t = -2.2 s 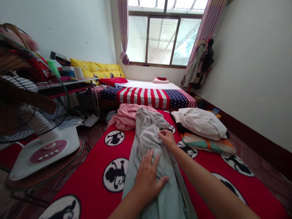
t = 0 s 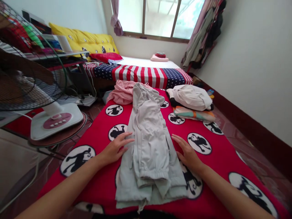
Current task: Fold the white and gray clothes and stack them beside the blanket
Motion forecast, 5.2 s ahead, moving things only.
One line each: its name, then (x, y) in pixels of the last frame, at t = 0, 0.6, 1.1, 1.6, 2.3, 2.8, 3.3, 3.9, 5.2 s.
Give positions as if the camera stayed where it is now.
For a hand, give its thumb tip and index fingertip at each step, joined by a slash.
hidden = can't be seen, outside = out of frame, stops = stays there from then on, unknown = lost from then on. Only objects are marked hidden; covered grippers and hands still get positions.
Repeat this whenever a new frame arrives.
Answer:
gray zip-up jacket: (150, 139) (148, 130) (148, 129) (147, 128) (146, 129) (148, 127) (146, 131) (146, 131) (138, 123)
left hand: (126, 147)/(136, 141) (137, 166)/(149, 153) unknown
right hand: (178, 150)/(171, 137) (161, 156)/(153, 145) unknown

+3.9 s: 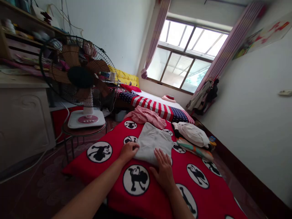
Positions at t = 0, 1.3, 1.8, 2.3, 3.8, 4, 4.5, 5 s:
gray zip-up jacket: (154, 144) (151, 137) (159, 149) (167, 160) stops
left hand: (137, 148)/(139, 148) (134, 138)/(139, 138) (126, 135)/(129, 133) (128, 134)/(130, 134) (136, 145)/(138, 145) (141, 143)/(138, 140) (153, 138)/(155, 136) (158, 138)/(158, 137)
right hand: (152, 166)/(154, 152) (159, 149)/(153, 143) unknown

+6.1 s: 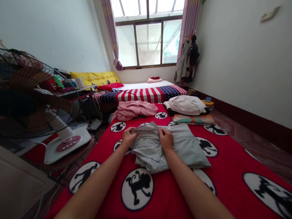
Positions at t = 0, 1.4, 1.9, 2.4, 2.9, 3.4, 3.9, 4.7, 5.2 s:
gray zip-up jacket: (169, 147) (167, 145) (167, 146) (167, 146) (165, 147) (164, 146) (157, 161) (154, 162) (195, 181)
left hand: (140, 133)/(137, 130) (138, 166)/(135, 167) (146, 170)/(147, 167) (143, 165)/(148, 164) (152, 176)/(146, 167) (143, 165)/(149, 161) (117, 153)/(121, 145) (153, 181)/(141, 162) (156, 189)/(146, 151)
right hand: (160, 130)/(158, 131) (160, 165)/(157, 163) (153, 169)/(151, 168) (149, 167)/(147, 168) (194, 147)/(194, 146) (191, 147)/(194, 147) (188, 179)/(189, 188) (174, 160)/(172, 157) (235, 169)/(223, 159)

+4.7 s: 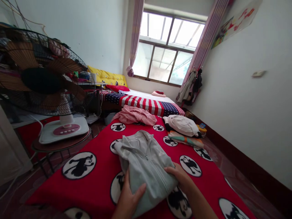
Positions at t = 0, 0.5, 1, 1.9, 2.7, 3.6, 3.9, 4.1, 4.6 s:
gray zip-up jacket: (145, 167) (181, 184) (197, 97) (182, 123) stops
left hand: (143, 183)/(134, 165) (155, 176)/(148, 151) (183, 90)/(180, 79) (162, 146)/(161, 145) (163, 157)/(163, 157) stops
right hand: (164, 169)/(162, 167) (210, 176)/(204, 171) (211, 92)/(212, 91) (185, 152)/(184, 152) (182, 157)/(179, 156) stops

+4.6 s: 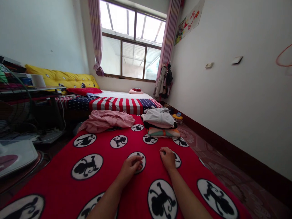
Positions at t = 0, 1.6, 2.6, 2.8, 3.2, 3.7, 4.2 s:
pink blouse: (108, 120) (120, 129) (119, 152) (122, 149) (122, 145) (143, 143) (142, 144)
left hand: (142, 162)/(143, 160) (135, 155)/(135, 160) unknown

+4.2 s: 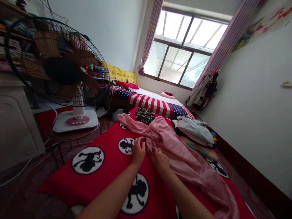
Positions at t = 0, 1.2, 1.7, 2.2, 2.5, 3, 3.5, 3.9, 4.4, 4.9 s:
pink blouse: (176, 149) (167, 164) (166, 170) (154, 168) (154, 182) (163, 143) (159, 150) (160, 150) (162, 146) (162, 144)
left hand: (143, 143)/(145, 138) (121, 130)/(125, 126) (123, 169)/(124, 171) (141, 164)/(143, 144) (131, 172)/(133, 168) (143, 94)/(141, 83) (129, 163)/(139, 157) (131, 151)/(135, 148) (125, 133)/(123, 136) (145, 157)/(146, 153)
right hand: (153, 157)/(153, 151) (219, 185)/(214, 174) (194, 217)/(193, 218) (181, 174)/(186, 155) (190, 192)/(191, 193) (199, 125)/(205, 118) (187, 204)/(180, 182) (185, 194)/(176, 180) (200, 172)/(198, 174) (182, 170)/(180, 166)

